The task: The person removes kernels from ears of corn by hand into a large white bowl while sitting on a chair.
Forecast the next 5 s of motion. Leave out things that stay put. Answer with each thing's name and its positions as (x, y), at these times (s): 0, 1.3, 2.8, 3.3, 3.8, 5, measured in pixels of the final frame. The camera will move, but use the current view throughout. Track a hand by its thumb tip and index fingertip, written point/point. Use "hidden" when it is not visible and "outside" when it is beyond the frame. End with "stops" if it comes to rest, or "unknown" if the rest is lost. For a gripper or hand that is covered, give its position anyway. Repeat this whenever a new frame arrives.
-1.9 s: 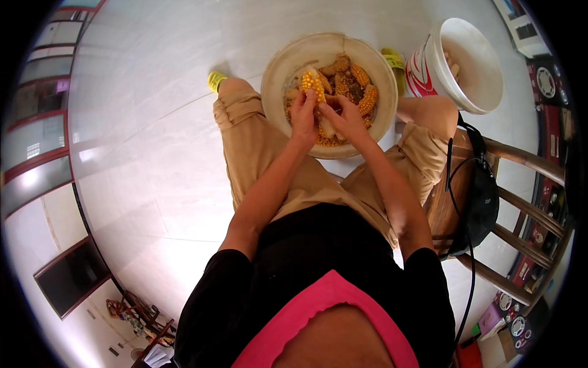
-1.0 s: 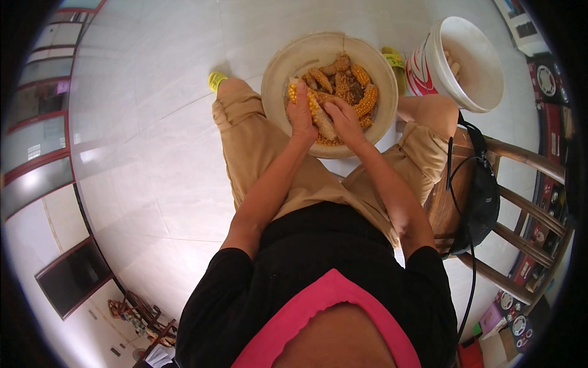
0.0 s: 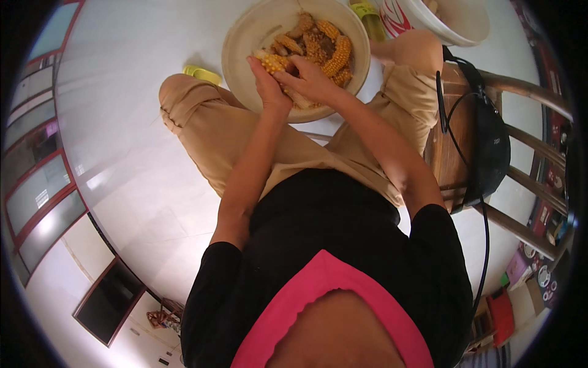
partly shelled ear of corn: (283, 73) (287, 76) (297, 78) (295, 80) stops
left hand: (250, 59)/(271, 50) (248, 54)/(286, 54) (272, 51)/(292, 49) (266, 54)/(292, 51) (267, 53)/(290, 53) (271, 52)/(282, 52)
right hand: (278, 77)/(289, 72) (296, 63)/(286, 69) (301, 71)/(293, 75) (291, 70)/(294, 72) (289, 76)/(294, 75) (295, 84)/(296, 78)

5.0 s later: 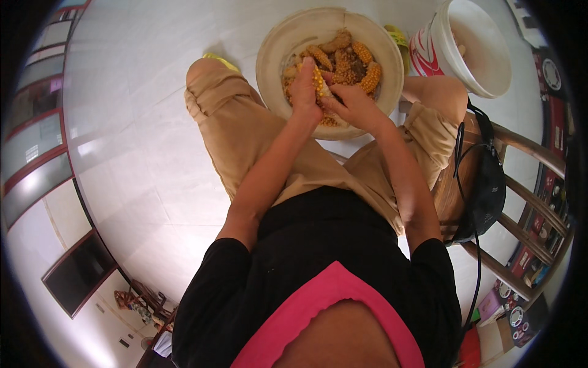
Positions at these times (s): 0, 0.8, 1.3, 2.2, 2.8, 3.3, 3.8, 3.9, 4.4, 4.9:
partly shelled ear of corn: (322, 90) (324, 96) (327, 96) (326, 96) (329, 100) (328, 97) (331, 97) (330, 98) (330, 100) (331, 102)
left hand: (308, 61)/(317, 63) (300, 60)/(314, 65) (311, 61)/(321, 61) (304, 59)/(318, 65) (307, 62)/(320, 65) (300, 58)/(319, 66) (308, 61)/(325, 67) (309, 59)/(326, 64) (309, 61)/(319, 75) (309, 63)/(321, 73)
right hand: (326, 99)/(325, 93) (329, 88)/(327, 92) (323, 85)/(323, 93) (328, 87)/(326, 90) (326, 88)/(327, 89) (330, 75)/(324, 82) (333, 76)/(327, 79) (335, 74)/(326, 77) (337, 74)/(333, 83) (337, 73)/(332, 81)

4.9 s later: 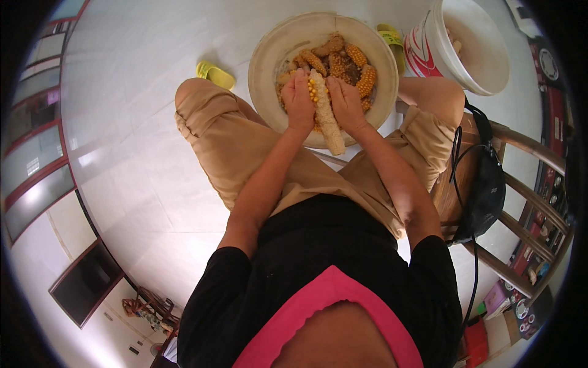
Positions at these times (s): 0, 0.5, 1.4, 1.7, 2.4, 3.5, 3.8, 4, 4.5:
right hand: (329, 80)/(325, 89) (315, 90)/(323, 94) (324, 95)/(325, 94) (323, 96)/(325, 95) (348, 82)/(349, 79) (327, 101)/(327, 94) (329, 100)/(330, 95) (335, 100)/(333, 96) (335, 90)/(333, 94)

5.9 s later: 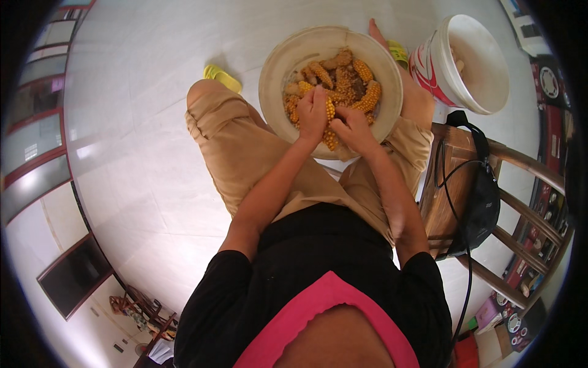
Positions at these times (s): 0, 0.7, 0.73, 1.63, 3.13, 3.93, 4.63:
left hand: (319, 88)/(324, 102) (307, 85)/(318, 88) (308, 86)/(319, 87) (300, 85)/(314, 89) (310, 80)/(317, 87) (317, 84)/(322, 89) (318, 84)/(325, 88)
right hand: (334, 122)/(337, 119) (335, 114)/(333, 114) (335, 114)/(334, 114) (336, 115)/(333, 118) (330, 115)/(329, 121) (333, 107)/(332, 112) (338, 106)/(335, 111)

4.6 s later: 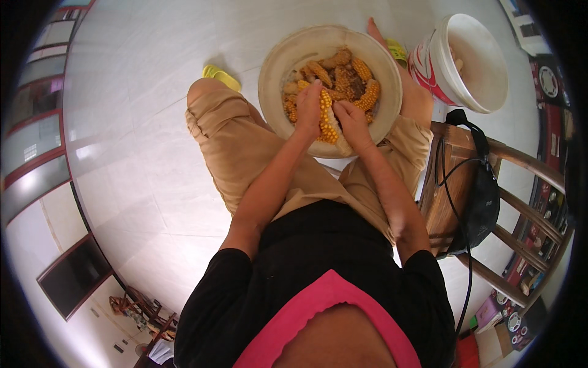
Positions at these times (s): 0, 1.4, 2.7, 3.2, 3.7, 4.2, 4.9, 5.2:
partly shelled ear of corn: (330, 119) (320, 112) (323, 115) (325, 116) stops
left hand: (316, 84)/(323, 87) (301, 76)/(308, 84) (310, 77)/(315, 85) (315, 77)/(320, 85) (318, 79)/(325, 86) (323, 79)/(331, 87) (316, 78)/(328, 89) (314, 78)/(328, 88)
right hand: (336, 105)/(333, 110) (329, 115)/(325, 124) (334, 109)/(327, 115) (332, 108)/(327, 114) (329, 110)/(327, 119) (333, 106)/(327, 115) (327, 110)/(330, 116) (336, 108)/(333, 115)

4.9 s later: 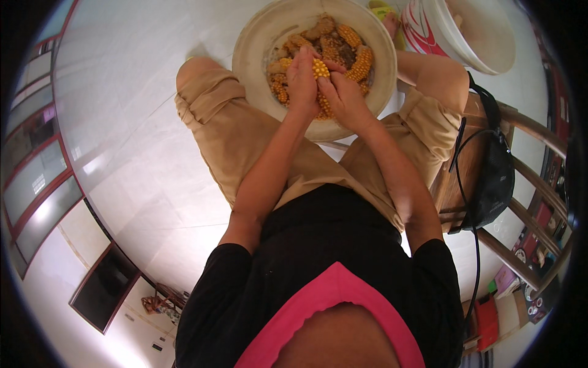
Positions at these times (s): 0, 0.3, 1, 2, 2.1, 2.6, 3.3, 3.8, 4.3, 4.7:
partly shelled ear of corn: (323, 87) (323, 90) (321, 88) (316, 89) (315, 89) (312, 88) (306, 85) (306, 85) (313, 87) (315, 88)
left hand: (304, 49)/(320, 58) (302, 49)/(319, 58) (300, 47)/(315, 56) (285, 50)/(299, 57) (284, 50)/(300, 57) (280, 54)/(295, 60) (274, 59)/(288, 62) (275, 62)/(287, 64) (277, 60)/(289, 59) (287, 57)/(301, 60)

